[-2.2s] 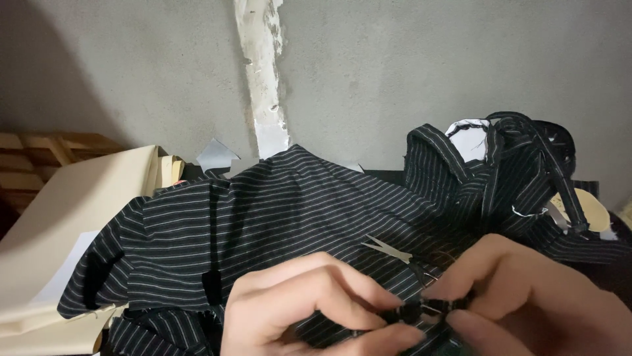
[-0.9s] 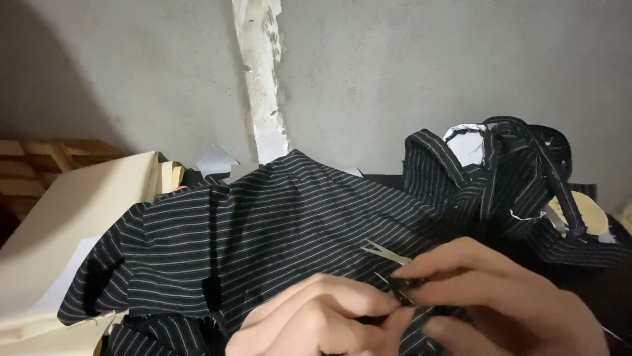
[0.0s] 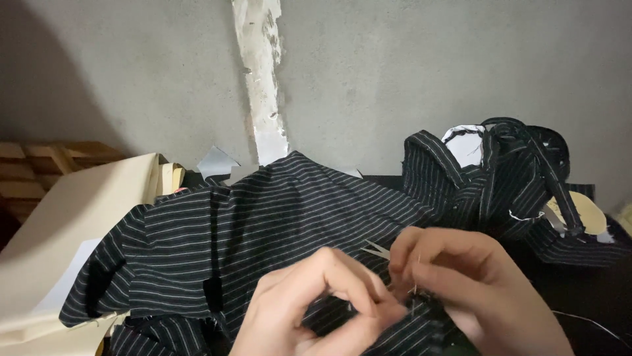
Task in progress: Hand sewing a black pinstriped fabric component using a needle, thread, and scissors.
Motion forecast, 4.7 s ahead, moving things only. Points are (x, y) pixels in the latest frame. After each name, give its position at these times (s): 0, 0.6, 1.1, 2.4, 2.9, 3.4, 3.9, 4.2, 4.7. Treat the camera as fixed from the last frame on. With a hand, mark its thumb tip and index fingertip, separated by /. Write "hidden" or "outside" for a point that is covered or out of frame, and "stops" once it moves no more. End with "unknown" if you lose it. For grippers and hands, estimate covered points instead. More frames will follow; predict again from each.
narrow black pinstriped fabric strip: (415, 300) (405, 282) (402, 272) (359, 257) (374, 254) (367, 250) (395, 246) (399, 249) (394, 299)
sewing needle with black thread: (416, 277) (409, 274) (409, 265) (473, 169) (413, 278) (376, 277) (405, 223) (414, 225) (483, 169)
left hand: (398, 305)/(367, 319) (385, 278)/(379, 294) (383, 270)/(372, 285) (336, 255)/(325, 271) (348, 248)/(346, 266) (338, 243)/(339, 262) (360, 255)/(355, 275) (364, 266)/(365, 287) (368, 296)/(360, 311)
right hand: (407, 268)/(414, 293) (412, 251)/(410, 270) (411, 248)/(407, 265) (474, 172)/(464, 177) (430, 296)/(432, 296) (394, 296)/(417, 310) (422, 230)/(419, 249) (426, 235)/(434, 253) (478, 177)/(477, 190)

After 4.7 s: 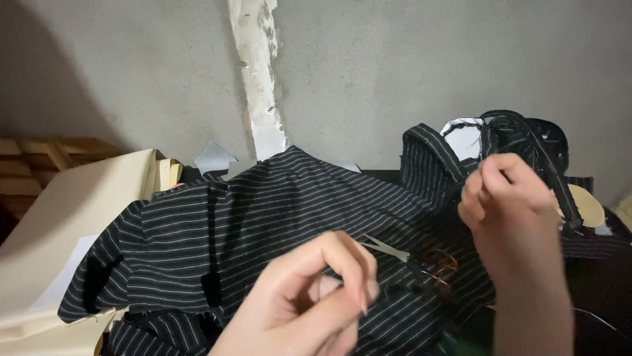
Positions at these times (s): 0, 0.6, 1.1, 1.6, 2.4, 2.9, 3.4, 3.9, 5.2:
narrow black pinstriped fabric strip: (397, 292) (409, 326) (416, 324) (423, 323) (408, 310) (419, 311) (414, 314) (429, 308) (410, 301)
sewing needle with black thread: (486, 161) (508, 156) (497, 164) (485, 163) (431, 310) (430, 313) (429, 306) (428, 310) (437, 316)
left hand: (370, 289)/(363, 304) (388, 324)/(383, 330) outside (405, 322)/(399, 324) (409, 316)/(395, 303) (397, 306)/(400, 325) (419, 320)/(396, 341) (408, 304)/(410, 314) (396, 288)/(373, 296)
right hand: (481, 169)/(480, 182) (506, 154)/(511, 174) (499, 163)/(499, 169) (492, 168)/(483, 175) (448, 313)/(440, 315) (447, 314)/(441, 320) (446, 305)/(445, 316) (448, 315)/(448, 323) (479, 329)/(469, 342)

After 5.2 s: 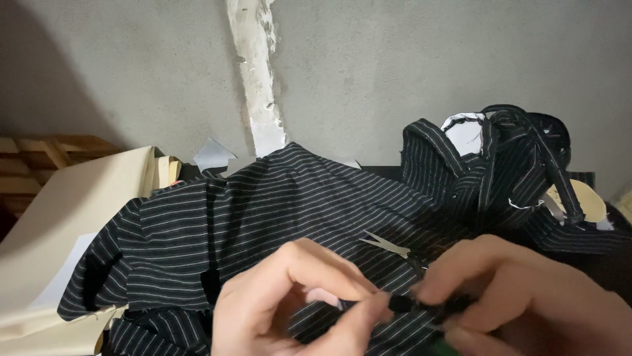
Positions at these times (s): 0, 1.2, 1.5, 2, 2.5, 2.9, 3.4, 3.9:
narrow black pinstriped fabric strip: (407, 304) (400, 269) (401, 269) (424, 287) (387, 255) (366, 239) (358, 229) (349, 220)
sewing needle with black thread: (434, 318) (414, 263) (407, 269) (425, 254) (369, 234) (345, 213) (314, 212) (336, 229)
left hand: (392, 291)/(368, 300) (389, 281)/(396, 271) (381, 274)/(398, 268) (366, 284)/(399, 306) (339, 250)/(360, 252) (315, 238)/(336, 232) (293, 224)/(312, 219) (281, 219)/(299, 214)
right hand: (477, 333)/(468, 345) (421, 271)/(440, 301) (412, 276)/(412, 280) (402, 293)/(429, 296) (431, 266)/(405, 260) (402, 300)/(405, 303) (464, 256)/(466, 280) (517, 275)/(529, 291)

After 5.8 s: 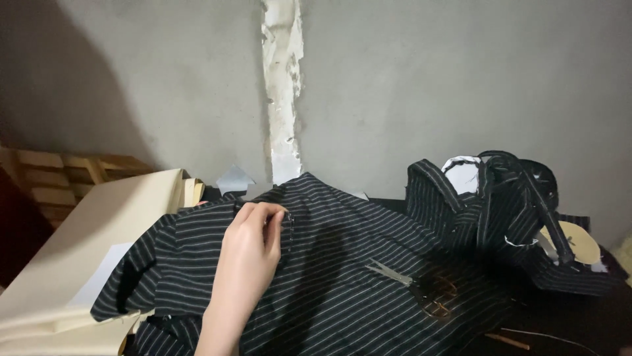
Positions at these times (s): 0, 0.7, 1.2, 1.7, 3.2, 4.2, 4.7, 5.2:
narrow black pinstriped fabric strip: (290, 229) (371, 262) (355, 280) (358, 265) (342, 227) (360, 234) (381, 278) (388, 300)
left hand: (279, 218)/(284, 216) (332, 250)/(339, 247) (326, 270)/(337, 275) (327, 265)/(340, 271) (305, 236)/(318, 237) (330, 242)/(340, 239) (368, 275)/(364, 277) (367, 272)/(375, 291)

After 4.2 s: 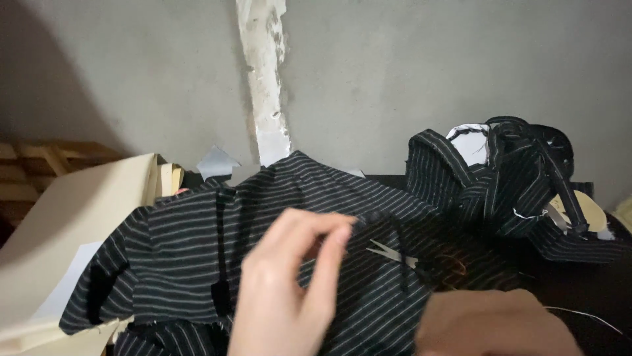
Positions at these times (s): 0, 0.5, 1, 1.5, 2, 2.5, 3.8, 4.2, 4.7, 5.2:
narrow black pinstriped fabric strip: (383, 219) (414, 275) (426, 303) (426, 308) (427, 313) (428, 301) (437, 321) (438, 299) (438, 300) (427, 315)
sewing needle with black thread: hidden hidden (439, 320) (441, 321) (448, 322) (443, 292) hidden (440, 265) (473, 187) (544, 173)
left hand: (344, 232)/(356, 226) (401, 275)/(397, 279) (401, 272)/(416, 299) (387, 279)/(412, 316) (401, 318)/(389, 350) (406, 314)/(402, 308) (457, 314)/(425, 341) (404, 272)/(424, 307) (388, 277)/(417, 298) (402, 289)/(412, 324)
right hand: (442, 342)/outside (432, 293)/(425, 309) (452, 332)/(462, 348) (451, 329)/(469, 353) (467, 315)/(468, 328) (440, 297)/(458, 316) (432, 290)/(432, 320) (445, 247)/(441, 279) (488, 183)/(472, 183) (548, 178)/(549, 179)

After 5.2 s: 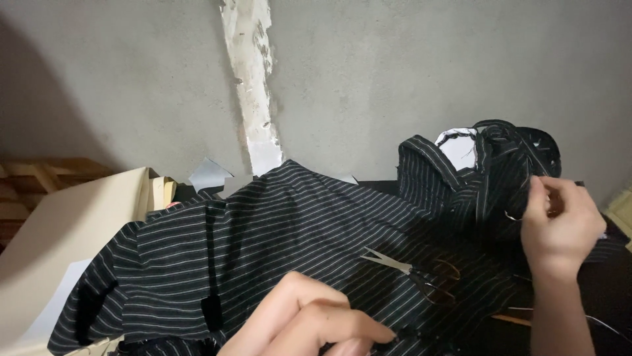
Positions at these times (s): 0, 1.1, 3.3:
narrow black pinstriped fabric strip: (410, 336) (420, 332) (433, 333)
sewing needle with black thread: (533, 176) (435, 332) (429, 291)
left hand: (382, 310)/(396, 345) (416, 309)/(423, 330) (406, 314)/outside
right hand: (538, 181)/(538, 182) (453, 339)/(440, 337) (433, 302)/(415, 313)

